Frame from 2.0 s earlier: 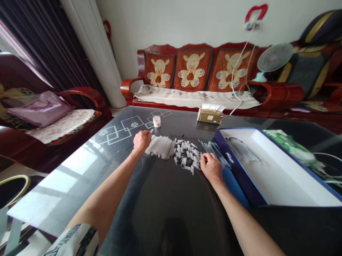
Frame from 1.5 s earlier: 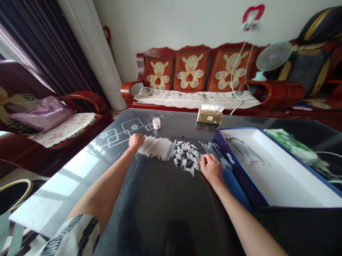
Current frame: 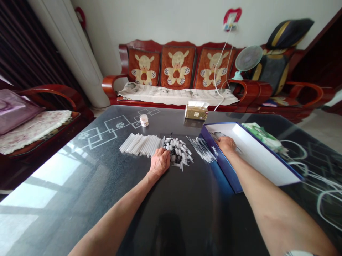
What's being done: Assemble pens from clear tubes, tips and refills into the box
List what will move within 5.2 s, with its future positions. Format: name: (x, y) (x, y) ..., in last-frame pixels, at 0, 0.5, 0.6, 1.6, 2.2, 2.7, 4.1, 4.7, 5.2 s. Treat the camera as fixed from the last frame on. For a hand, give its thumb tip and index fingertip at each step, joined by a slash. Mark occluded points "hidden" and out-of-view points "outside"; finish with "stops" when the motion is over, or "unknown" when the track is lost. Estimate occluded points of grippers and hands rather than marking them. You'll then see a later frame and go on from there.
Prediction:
clear pen tube: (215, 137) (204, 131) (191, 143) (159, 161) (158, 160) (158, 160) (158, 161) stops
left hand: (169, 154)/(170, 154) (172, 149)/(173, 147) (176, 145)/(177, 146) (180, 159)/(179, 156) stops
right hand: (214, 142)/(216, 144) (205, 136)/(204, 137) (191, 145)/(190, 146) (183, 155)/(182, 157) (183, 156)/(182, 153) (183, 157)/(182, 153) (185, 156)/(183, 155) (184, 157)/(181, 154) (191, 153)/(191, 148)

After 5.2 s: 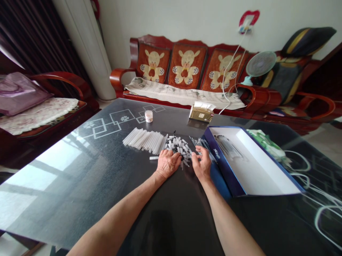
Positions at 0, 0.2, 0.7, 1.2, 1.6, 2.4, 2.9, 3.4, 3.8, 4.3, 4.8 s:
clear pen tube: (157, 158) (156, 157) (154, 153) (160, 141) (169, 146) (184, 149) (186, 154) (150, 132) (134, 131) hidden hidden
thin pen refill: hidden (182, 156) (201, 144) (195, 142) hidden hidden hidden hidden hidden hidden hidden
left hand: (181, 157)/(179, 156) (180, 157)/(178, 157) (175, 150)/(178, 146) (163, 139)/(159, 139) (170, 147)/(170, 146) (183, 154)/(184, 151) (186, 153)/(187, 160) (149, 134)/(149, 138) (135, 132)/(135, 135) (144, 134)/(145, 131) (159, 148)/(162, 144)
right hand: (193, 153)/(194, 148) (186, 157)/(182, 153) (203, 149)/(202, 148) (197, 144)/(195, 147) (189, 146)/(190, 147) (189, 144)/(190, 146) (199, 139)/(197, 141) (199, 151)/(198, 147) (196, 152)/(194, 148) (193, 153)/(191, 148) (201, 145)/(200, 144)

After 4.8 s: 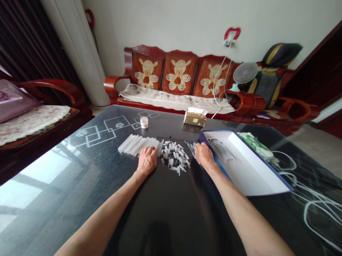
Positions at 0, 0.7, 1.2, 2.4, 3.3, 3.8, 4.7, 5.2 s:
clear pen tube: hidden hidden (215, 144) (171, 170) (157, 160) stops
left hand: (155, 154)/(158, 150) (155, 155)/(159, 150) (156, 155)/(159, 151) (180, 147)/(181, 152) (177, 160)/(178, 159) stops
right hand: (196, 149)/(195, 148) (215, 147)/(215, 149) (218, 149)/(217, 151) (175, 160)/(174, 159) (182, 158)/(180, 159) stops

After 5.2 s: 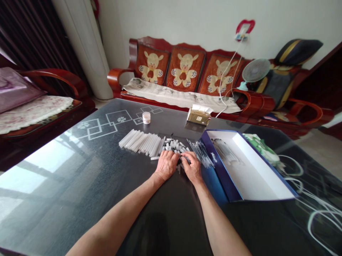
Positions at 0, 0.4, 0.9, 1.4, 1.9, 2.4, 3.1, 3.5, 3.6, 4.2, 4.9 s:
thin pen refill: hidden hidden hidden hidden hidden hidden (180, 157) (192, 154) (195, 153) (190, 150) (199, 146)
right hand: (184, 157)/(181, 155) (184, 157)/(181, 156) (183, 157)/(181, 155) (184, 157)/(181, 155) (184, 157)/(182, 153) (186, 156)/(184, 154) (183, 157)/(181, 157) (199, 154)/(198, 151) (196, 155)/(197, 149) (191, 154)/(188, 154) (203, 149)/(200, 149)

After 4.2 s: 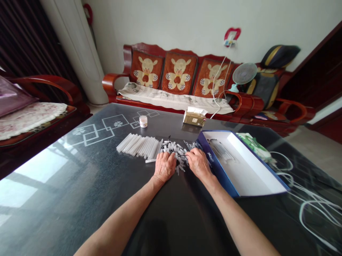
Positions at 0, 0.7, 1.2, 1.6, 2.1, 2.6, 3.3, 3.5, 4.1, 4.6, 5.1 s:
clear pen tube: (153, 161) (154, 161) (182, 160) (187, 159) (179, 157) (181, 157) (183, 155) (183, 154) (183, 157) (183, 153) (183, 157)
thin pen refill: (187, 151) (196, 147) hidden hidden hidden hidden hidden hidden hidden hidden hidden
left hand: (175, 158)/(175, 155) (174, 160)/(177, 156) (182, 168)/(190, 164) (180, 170)/(187, 167) (177, 158)/(175, 158) (181, 158)/(177, 160) (184, 159)/(184, 164) (180, 158)/(182, 154) (182, 160)/(182, 166) (182, 157)/(182, 160) (181, 161)/(180, 163)
right hand: (189, 155)/(186, 155) (199, 150)/(197, 150) (186, 153)/(183, 153) (189, 149)/(189, 150) (184, 152)/(184, 152) (186, 153)/(185, 153) (189, 151)/(185, 149) (189, 151)/(186, 151) (188, 152)/(187, 151) (191, 150)/(186, 149) (188, 152)/(187, 151)

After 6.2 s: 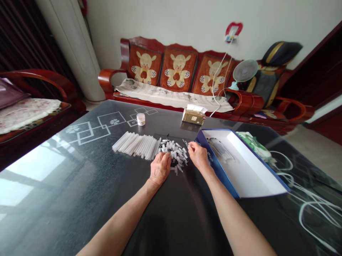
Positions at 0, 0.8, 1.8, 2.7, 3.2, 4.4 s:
left hand: (170, 158)/(170, 154) (170, 158)/(170, 155) (145, 141)/(144, 138) (157, 146)/(154, 141) (161, 150)/(160, 145) unknown
right hand: (187, 148)/(186, 145) (190, 155)/(186, 151) (187, 156)/(184, 153) stops

